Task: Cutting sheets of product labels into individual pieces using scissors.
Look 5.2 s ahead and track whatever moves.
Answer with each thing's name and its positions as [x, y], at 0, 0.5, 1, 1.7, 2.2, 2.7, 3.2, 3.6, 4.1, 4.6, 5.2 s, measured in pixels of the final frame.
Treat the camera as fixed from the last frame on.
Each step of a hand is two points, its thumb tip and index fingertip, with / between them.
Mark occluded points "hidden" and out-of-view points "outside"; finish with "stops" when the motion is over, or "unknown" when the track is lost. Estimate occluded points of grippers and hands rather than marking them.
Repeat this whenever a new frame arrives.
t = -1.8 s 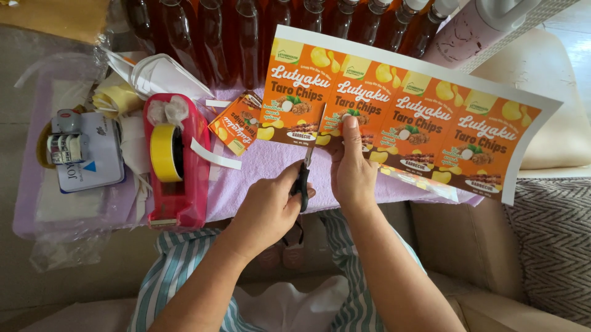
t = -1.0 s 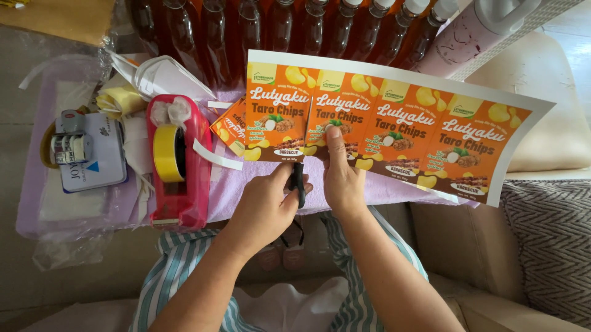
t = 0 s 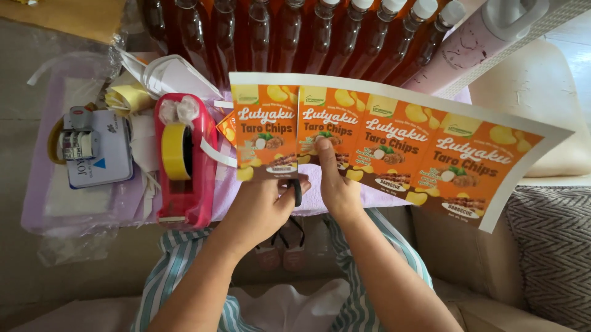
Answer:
black-handled scissors: [296, 187] [295, 189] [296, 187] [292, 156] [315, 168] [314, 168] [313, 170] [314, 169] [310, 172] [306, 172] [300, 173]
sheet of orange taro chips labels: [380, 143] [376, 143] [376, 143] [392, 150] [431, 134] [430, 135] [431, 136] [433, 135] [426, 140] [417, 141] [407, 149]
single orange taro chips label: hidden hidden hidden [260, 134] [260, 150] stops
left hand: [311, 173]/[307, 164] [310, 173]/[299, 145] [311, 170]/[303, 144] [308, 170]/[298, 134] [328, 195]/[321, 140] [323, 196]/[317, 144] [321, 194]/[318, 144] [321, 195]/[318, 147] [318, 192]/[313, 147] [317, 186]/[311, 137] [312, 184]/[297, 131]
right hand: [320, 144]/[323, 137] [320, 144]/[321, 136] [320, 144]/[321, 138] [313, 152]/[317, 142] [355, 137]/[351, 131] [353, 131]/[345, 128] [354, 133]/[347, 129] [355, 133]/[346, 128] [339, 136]/[336, 132] [336, 139]/[336, 133] [319, 147]/[323, 138]

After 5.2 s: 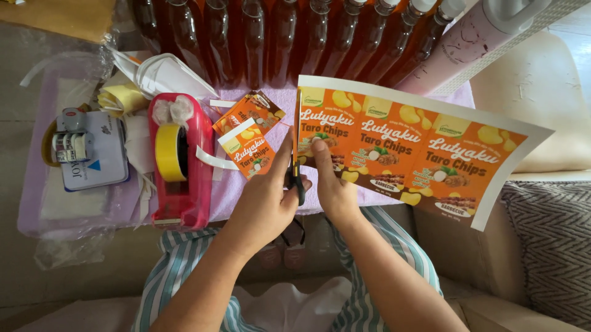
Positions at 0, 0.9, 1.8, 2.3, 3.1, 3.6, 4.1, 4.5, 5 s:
black-handled scissors: [295, 172] [292, 171] [291, 161] [286, 140] [274, 137] [276, 141] [301, 174] [315, 185] [320, 173]
sheet of orange taro chips labels: [404, 146] [394, 149] [391, 150] [393, 139] [364, 123] [366, 122] [397, 113] [410, 105] [375, 115]
left hand: [307, 183]/[291, 129] [306, 182]/[284, 122] [306, 178]/[286, 121] [305, 165]/[288, 125] [298, 162]/[277, 119] [291, 169]/[273, 124] [304, 206]/[302, 166] [310, 213]/[311, 178] [324, 201]/[320, 156]
right hand: [314, 144]/[319, 135] [309, 148]/[313, 137] [309, 151]/[308, 146] [313, 149]/[321, 137] [357, 142]/[360, 140] [359, 138]/[360, 137] [382, 126]/[369, 131] [402, 123]/[384, 128] [364, 139]/[357, 135]

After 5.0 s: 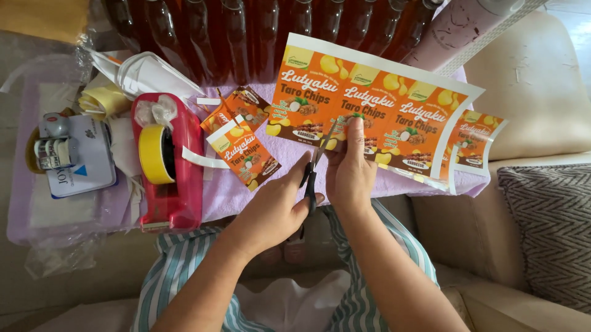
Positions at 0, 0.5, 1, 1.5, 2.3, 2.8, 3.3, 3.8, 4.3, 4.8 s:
black-handled scissors: [311, 168] [308, 167] [308, 167] [306, 169] [302, 174] [303, 174] [303, 175] [298, 179] stops
sheet of orange taro chips labels: [366, 106] [365, 108] [365, 111] [363, 112] [353, 118] [354, 117] [355, 115] [336, 123] [336, 123] [328, 130]
left hand: [316, 196]/[311, 150] [316, 193]/[311, 152] [315, 192]/[312, 153] [317, 188]/[315, 156] [314, 182]/[309, 168] [313, 182]/[309, 167] [310, 184]/[308, 169] [312, 171]/[307, 151] [314, 170]/[307, 154] [313, 164]/[305, 156]
right hand: [355, 131]/[349, 127] [354, 134]/[351, 127] [356, 130]/[352, 123] [355, 129]/[353, 120] [341, 130]/[340, 118] [342, 129]/[342, 118] [341, 126]/[340, 123] [324, 135]/[327, 131] [328, 131]/[328, 127] [316, 139]/[321, 130]

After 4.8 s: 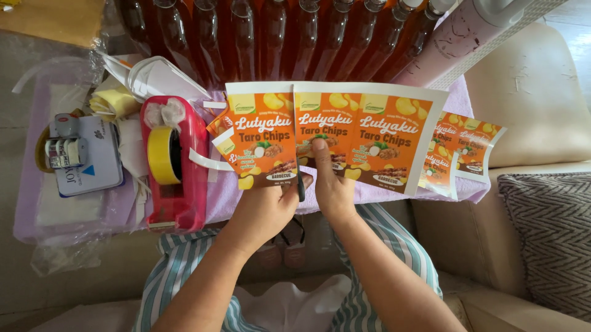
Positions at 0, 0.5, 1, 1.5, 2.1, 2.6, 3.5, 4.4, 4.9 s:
black-handled scissors: [300, 183] [297, 179] [287, 152] [307, 171] [309, 170] [308, 169] [304, 174] [302, 174] [295, 172]
sheet of orange taro chips labels: [332, 136] [328, 136] [352, 132] [389, 115] [388, 117] [390, 118] [379, 121] [372, 124] [358, 133]
single orange taro chips label: hidden hidden [258, 137] [241, 167] stops
left hand: [318, 168]/[310, 161] [315, 165]/[303, 156] [308, 170]/[291, 117] [320, 200]/[309, 150] [317, 197]/[309, 149] [315, 198]/[309, 148] [316, 190]/[308, 143] [318, 185]/[305, 135] [309, 186]/[289, 129]
right hand: [320, 144]/[325, 135] [316, 143]/[320, 133] [313, 145]/[318, 137] [349, 133]/[350, 126] [347, 129]/[342, 124] [347, 125]/[343, 120] [335, 129]/[339, 121] [335, 132]/[339, 124] [316, 141]/[321, 129]

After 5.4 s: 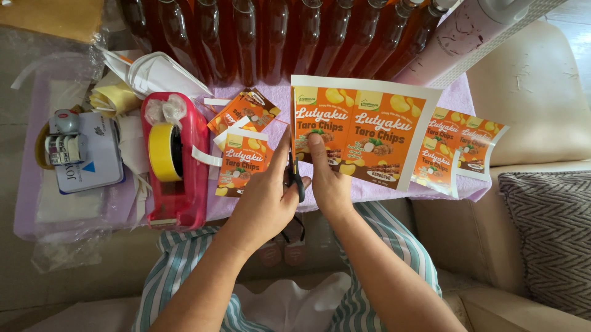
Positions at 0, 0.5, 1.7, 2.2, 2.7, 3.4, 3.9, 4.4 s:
black-handled scissors: [295, 171] [296, 171] [278, 144] [256, 137] [308, 176] [314, 169] stops
sheet of orange taro chips labels: [360, 130] [360, 130] [353, 131] [329, 115] [373, 88] [345, 100] stops
left hand: [309, 183]/[291, 127] [307, 182]/[289, 129] [297, 164]/[272, 130] [282, 146]/[254, 116] [332, 199]/[322, 163] [319, 194]/[311, 152] stops
right hand: [320, 136]/[323, 124] [320, 137]/[322, 126] [310, 144]/[316, 133] [336, 127]/[332, 123] [369, 112]/[354, 125] [345, 123]/[344, 115] stops

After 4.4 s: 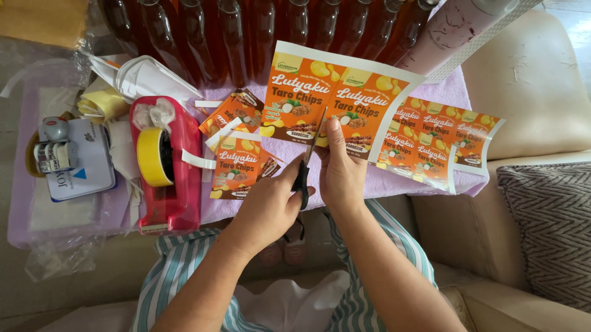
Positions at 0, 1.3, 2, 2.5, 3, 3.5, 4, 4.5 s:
black-handled scissors: [305, 168] [296, 174] [295, 181] [296, 182] [295, 183] [290, 185] [279, 153] [299, 167]
sheet of orange taro chips labels: [335, 101] [316, 107] [305, 116] [304, 116] [302, 118] [291, 125] [312, 127] [353, 106]
single orange taro chips label: hidden hidden hidden hidden hidden hidden [247, 131] [239, 168]
left hand: [312, 190]/[305, 156] [300, 185]/[297, 171] [300, 181]/[295, 169] [295, 184]/[293, 171] [297, 179]/[294, 162] [297, 166]/[293, 158] [294, 168]/[280, 134] [311, 197]/[300, 146]
right hand: [333, 119]/[336, 110] [318, 130]/[323, 117] [309, 138]/[314, 126] [304, 137]/[307, 126] [303, 137]/[308, 124] [294, 140]/[298, 129] [289, 147]/[291, 144] [324, 122]/[328, 117]

